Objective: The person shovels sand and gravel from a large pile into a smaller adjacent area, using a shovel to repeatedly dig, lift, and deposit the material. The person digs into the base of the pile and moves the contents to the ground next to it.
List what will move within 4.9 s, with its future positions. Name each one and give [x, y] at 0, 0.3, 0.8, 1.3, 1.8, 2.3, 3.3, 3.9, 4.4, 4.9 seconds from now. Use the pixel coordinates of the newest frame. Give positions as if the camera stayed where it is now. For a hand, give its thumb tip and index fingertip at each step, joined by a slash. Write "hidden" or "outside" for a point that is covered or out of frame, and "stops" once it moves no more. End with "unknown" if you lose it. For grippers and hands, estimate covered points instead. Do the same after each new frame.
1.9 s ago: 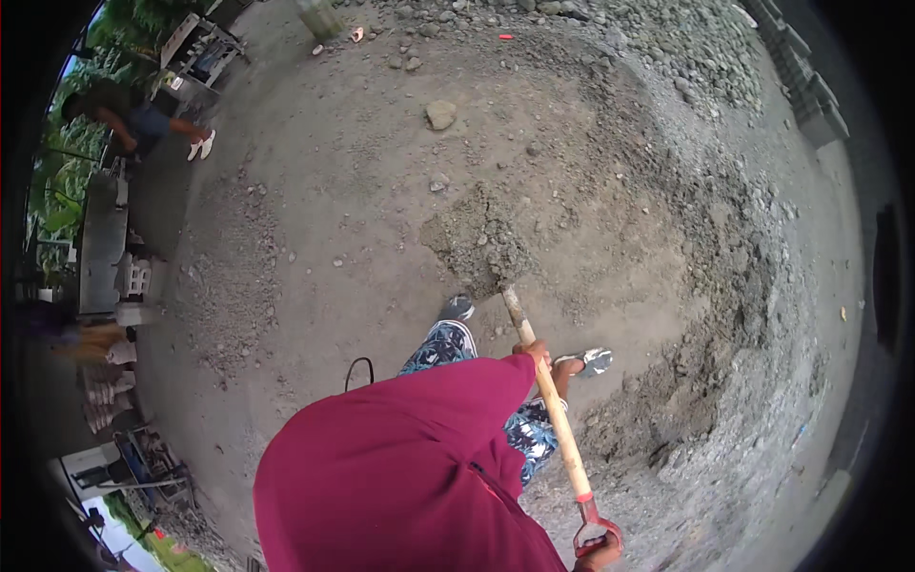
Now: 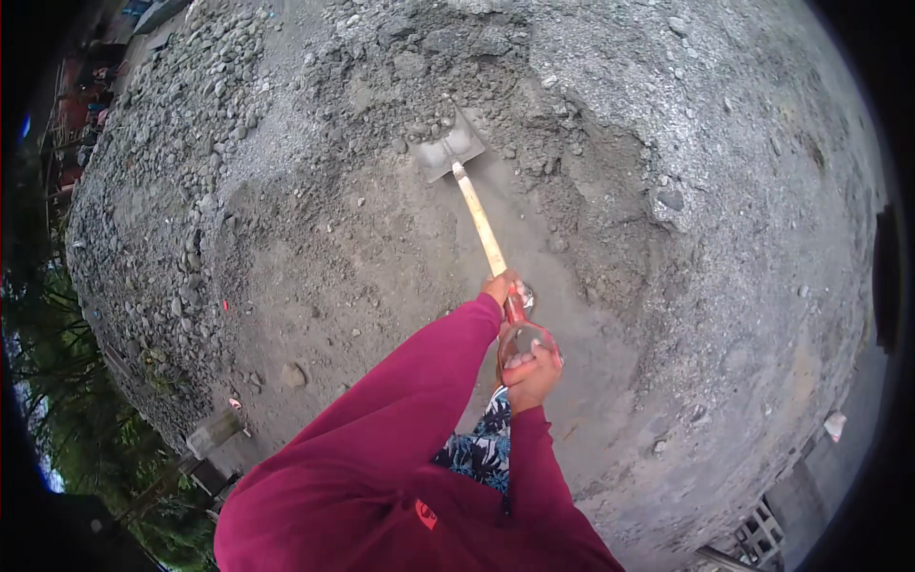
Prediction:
shovel with wooden shaft and red D-grip: [489, 243] [476, 215] [490, 149] [480, 159] [483, 206] [487, 347] [362, 522] [394, 388] [476, 228] [437, 191]
left hand: [514, 275]/[515, 280] [510, 251]/[511, 258] [514, 171]/[515, 186] [464, 131]/[464, 135] [467, 170]/[470, 176] [477, 314]/[484, 315] [373, 487]/[380, 477] [444, 361]/[446, 365] [516, 254]/[516, 261] [484, 230]/[484, 235]
right hand: [536, 346]/[537, 341] [533, 311]/[530, 303] [571, 227]/[570, 228] [570, 251]/[567, 250] [619, 347]/[616, 341] [684, 456]/[674, 452] [317, 566]/[310, 549] [508, 512]/[507, 513] [565, 340]/[563, 338] [523, 274]/[517, 272]

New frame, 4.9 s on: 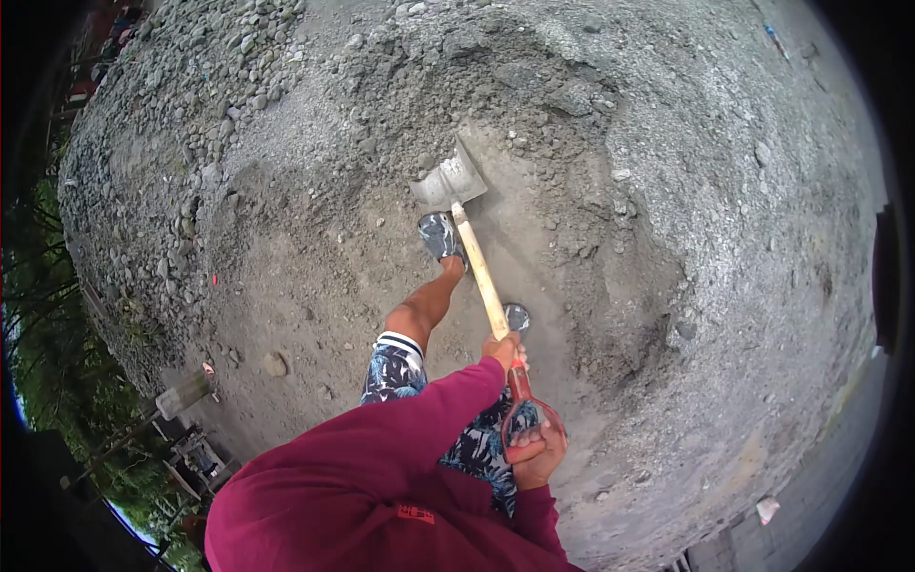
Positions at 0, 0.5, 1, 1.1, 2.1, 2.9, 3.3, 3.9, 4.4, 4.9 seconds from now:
shovel with wooden shaft and red D-grip: [486, 289] [532, 178] [531, 212] [534, 214] [497, 355] [309, 569] [330, 514] [346, 430] [413, 314] [386, 155]
left hand: [520, 334]/[518, 336] [576, 198]/[577, 205] [514, 179]/[513, 184] [521, 183]/[521, 187] [489, 313]/[493, 317] [307, 546]/[310, 546] [329, 478]/[333, 478] [347, 351]/[358, 350] [443, 280]/[444, 260] [400, 151]/[396, 142]
right hand: [551, 422]/[545, 415] [649, 252]/[646, 254] [639, 316]/[635, 313] [643, 318]/[637, 312] [644, 490]/[637, 490] outside [318, 565]/[312, 553] outside outside [565, 290]/[579, 303]

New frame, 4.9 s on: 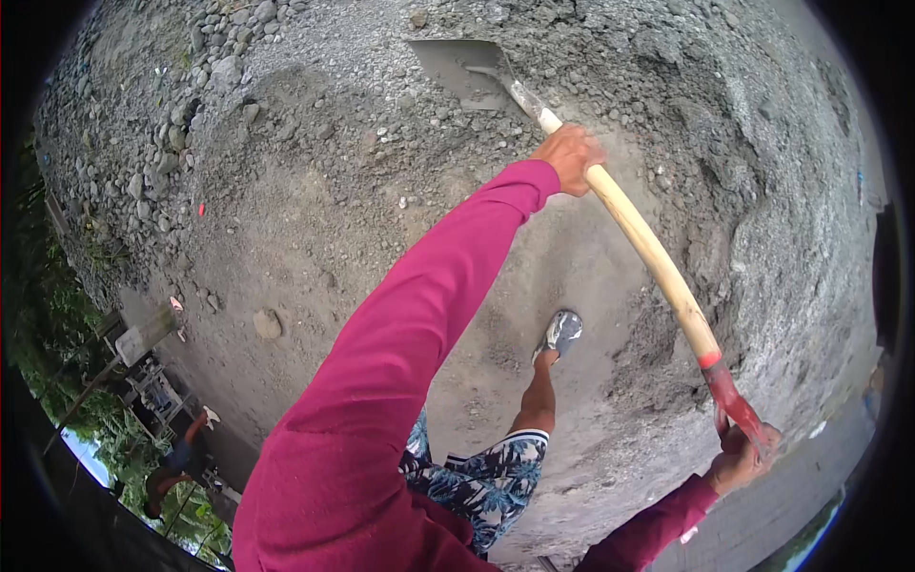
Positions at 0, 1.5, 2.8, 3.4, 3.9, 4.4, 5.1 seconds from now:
shovel with wooden shaft and red D-grip: [608, 193] [578, 189] [685, 176] [537, 175] [548, 164] [744, 198] [547, 254]
left hand: [624, 195]/[627, 183] [573, 196]/[579, 184] [662, 165]/[668, 149] [521, 169]/[525, 155] [538, 166]/[539, 156] [700, 195]/[707, 186] [529, 249]/[542, 231]
right hand: [765, 457]/[761, 458] [756, 412]/[751, 419] [768, 517]/[761, 511] [757, 439]/[754, 436] [755, 368]/[752, 376] [795, 498]/[788, 488] [730, 462]/[728, 464]

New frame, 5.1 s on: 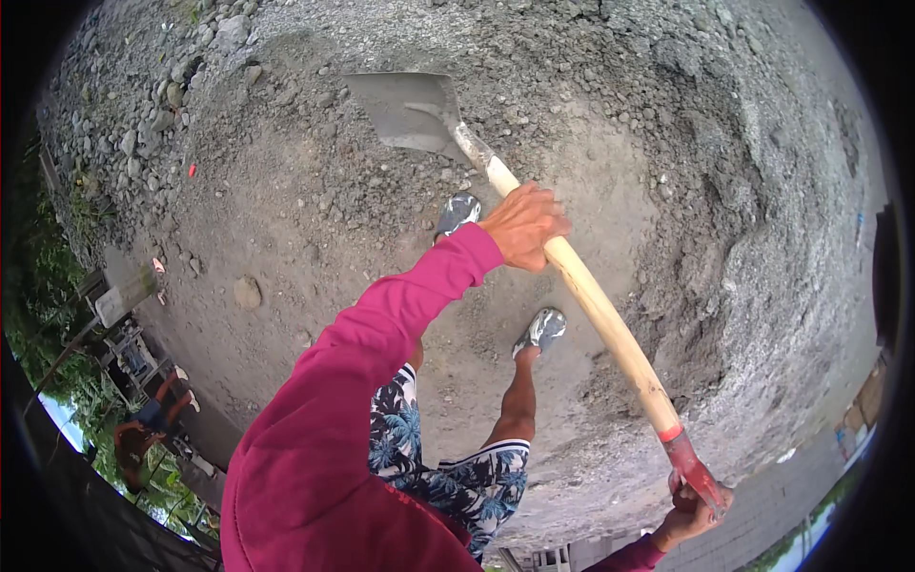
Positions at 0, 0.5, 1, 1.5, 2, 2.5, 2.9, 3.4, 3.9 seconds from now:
shovel with wooden shaft and red D-grip: [565, 260] [539, 181] [694, 215] [443, 269] [754, 342] [631, 295] [815, 318] [715, 137] [833, 130]
left hand: [547, 251]/[562, 235] [520, 168]/[529, 158] [660, 209]/[674, 198] [420, 256]/[421, 243] [732, 360]/[741, 355] [614, 277]/[629, 268] [813, 319]/[823, 311] [707, 136]/[712, 124] [825, 130]/[826, 125]
right hand: [710, 492]/[707, 494] [715, 370]/[713, 378] [767, 500]/[760, 490] [620, 360]/[635, 364] outside/[716, 565] [694, 490]/[688, 492] unknown

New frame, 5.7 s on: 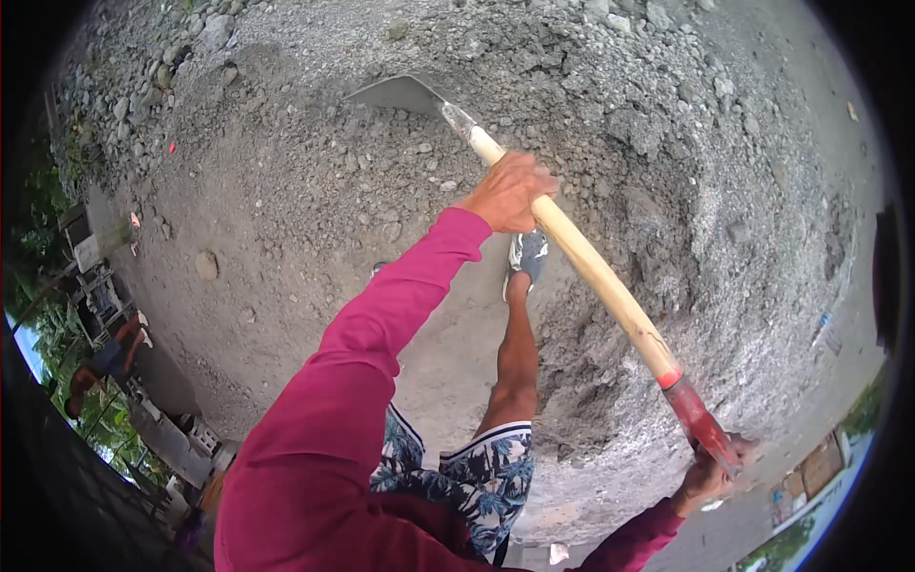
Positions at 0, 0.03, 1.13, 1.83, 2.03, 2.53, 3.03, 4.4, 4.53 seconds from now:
shovel with wooden shaft and red D-grip: [553, 222] [560, 211] [572, 260] [492, 174] [625, 233] [523, 199] [701, 222] [421, 153] [511, 164]
left hand: [542, 212]/[551, 198] [545, 210]/[557, 196] [562, 257]/[576, 238] [483, 179]/[495, 158] [603, 240]/[619, 222] [512, 196]/[533, 178] [684, 240]/[697, 226] [416, 153]/[422, 140] [474, 158]/[486, 140]
right hand: [731, 434]/[727, 438] [731, 441]/[728, 443] [726, 483]/[719, 478] [702, 456]/[704, 453] [731, 543]/[728, 534] [693, 417]/[689, 419] [733, 541]/[730, 530] [694, 422]/[692, 422] [713, 512]/[705, 505]

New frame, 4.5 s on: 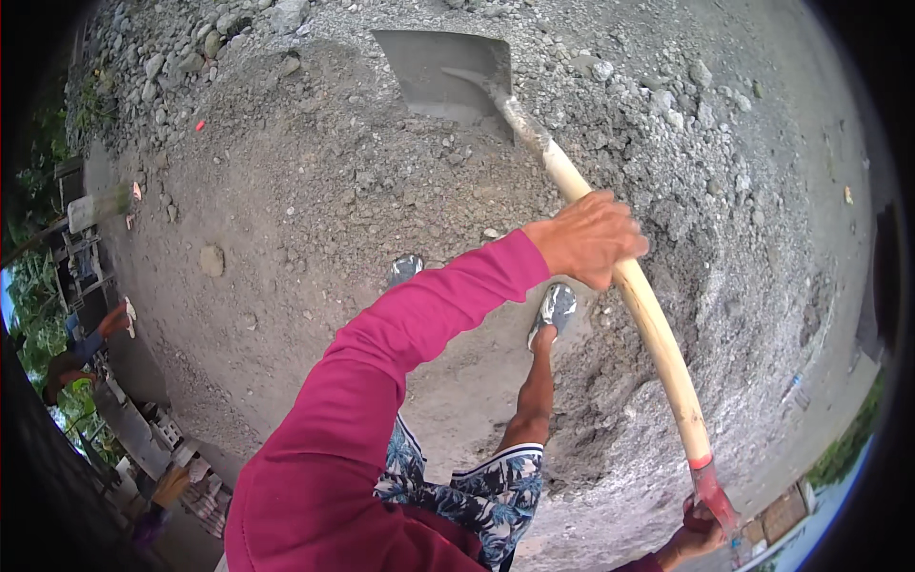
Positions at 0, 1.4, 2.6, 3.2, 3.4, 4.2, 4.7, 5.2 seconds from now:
shovel with wooden shaft and red D-grip: [625, 269] [466, 194] [449, 324] [781, 183] [548, 127] [521, 117] [755, 112] [470, 105]
left hand: [609, 263]/[623, 252] [452, 188]/[465, 172] [412, 310]/[413, 295] [754, 199]/[759, 191] [547, 155]/[558, 135] [499, 121]/[501, 116] [716, 142]/[723, 128] [472, 115]/[475, 104]
right hand: [727, 507]/[719, 504] [645, 354]/[645, 363] [623, 399]/[635, 396] [810, 502]/[800, 501] [729, 366]/[723, 373] [715, 362]/[710, 372] [787, 532]/[777, 533] [741, 390]/[734, 389]

